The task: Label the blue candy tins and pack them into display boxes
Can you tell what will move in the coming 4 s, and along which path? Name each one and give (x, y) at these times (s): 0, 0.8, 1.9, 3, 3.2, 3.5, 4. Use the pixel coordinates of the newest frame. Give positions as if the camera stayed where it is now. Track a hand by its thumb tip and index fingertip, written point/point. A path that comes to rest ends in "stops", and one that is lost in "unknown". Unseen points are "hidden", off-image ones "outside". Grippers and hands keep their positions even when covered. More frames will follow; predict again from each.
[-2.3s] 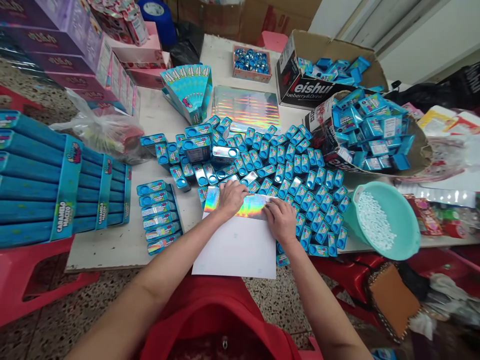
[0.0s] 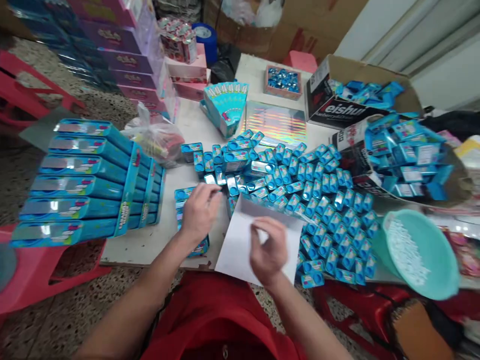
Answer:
white sheet with holographic labels: (257, 241) (268, 237) stops
holographic label strip: hidden hidden hidden hidden hidden (288, 208) (305, 225)
left hand: (218, 193)/(222, 192) (281, 210)/(283, 199) stops
right hand: (254, 223)/(254, 217) (288, 216)/(299, 203) (312, 222)/(307, 217) (308, 214)/(320, 204) (314, 212)/(323, 202) (296, 210)/(297, 203) (311, 225)/(310, 226)

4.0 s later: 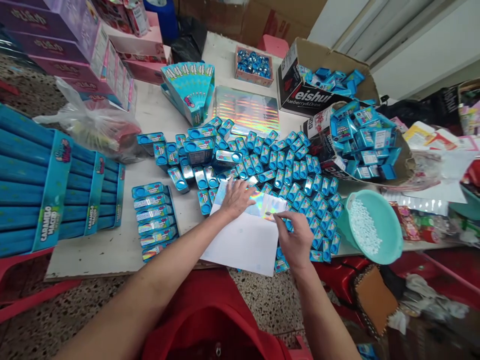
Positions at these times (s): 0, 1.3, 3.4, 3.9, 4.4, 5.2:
display box full of blue tins: (155, 221) (155, 221) outside outside stops
holographic label strip: (271, 214) (146, 193) hidden hidden hidden hidden
left hand: (253, 201)/(255, 190) (131, 192)/(135, 190) unknown
right hand: (277, 214)/(277, 215) (151, 191)/(151, 193) unknown

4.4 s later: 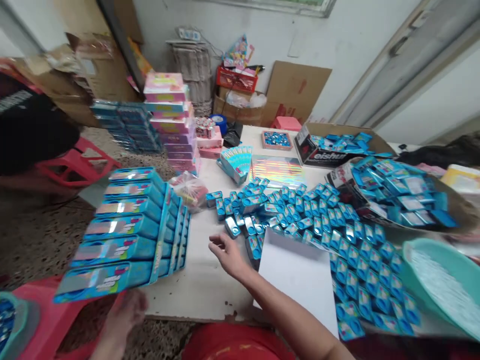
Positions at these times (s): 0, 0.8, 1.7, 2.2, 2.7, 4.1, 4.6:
white sheet with holographic labels: (296, 280) (300, 282) (314, 276) (317, 265) (327, 256) stops
stack of nested teal display boxes: (236, 163) (236, 163) (236, 163) (237, 159) (256, 129) (348, 204) (326, 208)
left hand: (147, 281)/(152, 295) (273, 234)/(276, 236) (272, 221)/(272, 217) (258, 164)/(243, 153) (267, 134)/(262, 132) (237, 231)/(224, 212) (257, 205)/(256, 184)
right hand: (211, 244)/(208, 241) (323, 230)/(317, 225) (316, 231)/(315, 231) (316, 241)/(317, 232) (351, 222)/(354, 214) (363, 205)/(341, 200) (368, 208)/(378, 208)

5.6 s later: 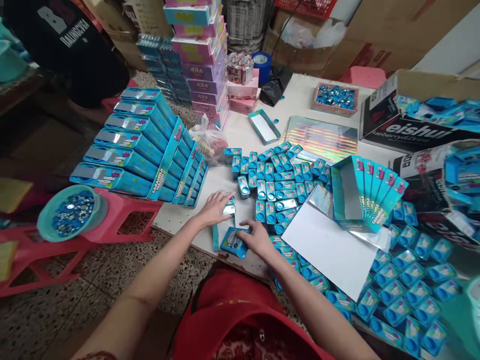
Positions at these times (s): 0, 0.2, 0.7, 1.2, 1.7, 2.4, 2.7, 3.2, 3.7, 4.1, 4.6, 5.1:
teal display box: (224, 228) (224, 228) (224, 226) (225, 219) (225, 219) (226, 219) (225, 219) (225, 220) (224, 220) (226, 221) (224, 220) (225, 217)
bunch of three blue candy tins: (233, 241) (223, 227) (224, 209) (225, 203) stops
pair of blue candy tins: hidden hidden hidden (266, 209) (262, 210) (229, 229) stops
blue candy tin: hidden hidden hidden hidden hidden (243, 186) (243, 186) (242, 184) (222, 240) (227, 245) (226, 245) (226, 241)
left hand: (229, 213)/(233, 194) (226, 226)/(227, 209) (222, 224)/(233, 213) (267, 216)/(252, 193) (266, 215)/(253, 192) (229, 239)/(236, 220) (225, 240)/(237, 228) (251, 190)/(239, 169) (216, 242)/(220, 224) (221, 251)/(228, 237) (222, 254)/(229, 241) (223, 249)/(226, 232)
right hand: (240, 232)/(240, 225) (229, 222)/(230, 221) (237, 244)/(234, 227) (258, 245)/(253, 237) (265, 253)/(260, 245) (238, 244)/(235, 230) (237, 245)/(236, 230) (234, 238)/(235, 221) (232, 237)/(234, 222) (238, 246)/(235, 229) (236, 248)/(235, 230) (240, 240)/(238, 227)

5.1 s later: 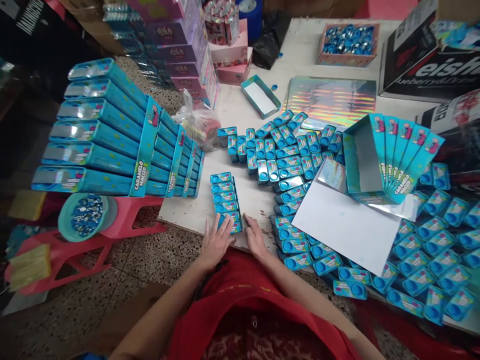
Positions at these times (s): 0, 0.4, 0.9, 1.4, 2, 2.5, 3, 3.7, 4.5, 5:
teal display box: (260, 97) (260, 97) (260, 97) (260, 97) (254, 94) (299, 154) (309, 158) (305, 175) (305, 174) (308, 188)
left hand: (228, 235)/(230, 219) (217, 191)/(217, 184) (227, 189)/(217, 172) (226, 157)/(221, 142) (258, 111)/(262, 112) (293, 177)/(296, 178) (275, 175)/(259, 159) (275, 177)/(264, 159) (271, 174)/(261, 145) (312, 160)/(321, 130)
right hand: (245, 225)/(242, 211) (231, 197)/(231, 190) (228, 199)/(232, 189) (232, 198)/(235, 186) (272, 207)/(270, 196) (298, 204)/(307, 195) (296, 180)/(314, 171) (294, 193)/(296, 195) (298, 193)/(323, 180) (298, 192)/(331, 180)

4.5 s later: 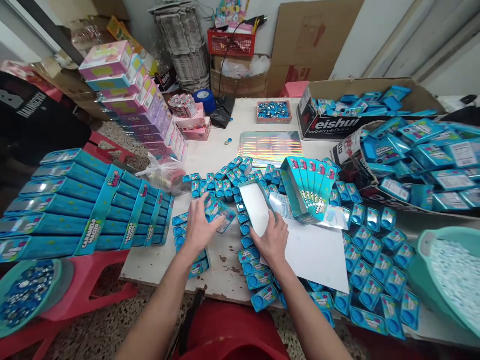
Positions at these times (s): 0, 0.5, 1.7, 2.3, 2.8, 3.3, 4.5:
teal display box: (257, 208) (262, 220) stops
blue candy tin: hidden hidden (212, 209) (205, 208) (203, 201) (211, 220) (218, 227)
left hand: (222, 214)/(211, 192) (258, 197)/(259, 174) (214, 209)/(206, 200) (203, 202)/(200, 192) (198, 206)/(199, 191) (199, 221)/(214, 215) (213, 227)/(228, 207)
right hand: (254, 226)/(270, 211) (253, 226)/(276, 211) (222, 221)/(225, 208) (210, 213)/(229, 201) (217, 218)/(227, 201) (219, 223)/(225, 202) (227, 210)/(227, 203)

